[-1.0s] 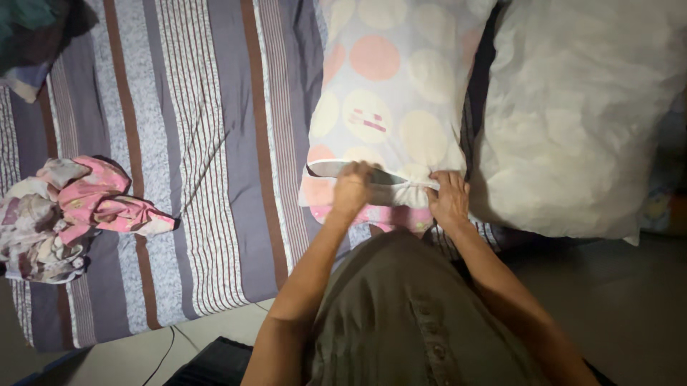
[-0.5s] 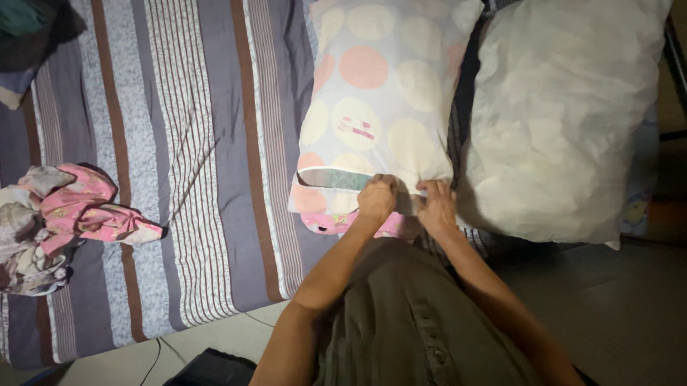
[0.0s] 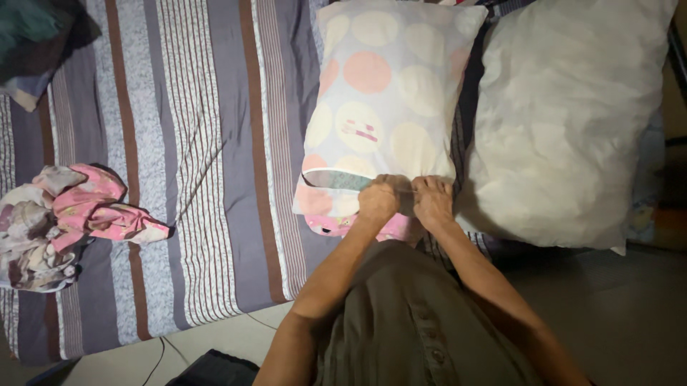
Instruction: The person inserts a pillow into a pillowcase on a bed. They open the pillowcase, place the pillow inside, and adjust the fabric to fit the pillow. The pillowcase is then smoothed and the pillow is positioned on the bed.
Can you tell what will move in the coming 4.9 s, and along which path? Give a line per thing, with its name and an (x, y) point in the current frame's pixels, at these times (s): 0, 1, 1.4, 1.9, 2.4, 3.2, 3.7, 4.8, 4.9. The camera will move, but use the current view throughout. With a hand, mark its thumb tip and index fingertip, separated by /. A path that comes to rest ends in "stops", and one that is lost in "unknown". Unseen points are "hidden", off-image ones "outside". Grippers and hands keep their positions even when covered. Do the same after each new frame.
pillow in polka-dot pillowcase: (386, 107) (381, 110) (382, 111) (385, 112) (427, 159) (377, 112) (384, 119) (396, 143) (383, 158)
left hand: (391, 190)/(392, 182) (293, 178)/(290, 178) (292, 182)/(289, 182) (320, 154)/(314, 152) (200, 66)/(211, 80) (328, 145)/(313, 128) (321, 156)/(306, 157) (303, 168)/(294, 170) (325, 206)/(315, 195)
right hand: (417, 195)/(415, 186) (423, 198)/(427, 192) (420, 203)/(425, 198) (428, 180)/(448, 164) (590, 101)/(601, 57) (429, 161)/(447, 153) (428, 152)/(430, 156) (448, 200)/(463, 196) (432, 213)/(455, 200)

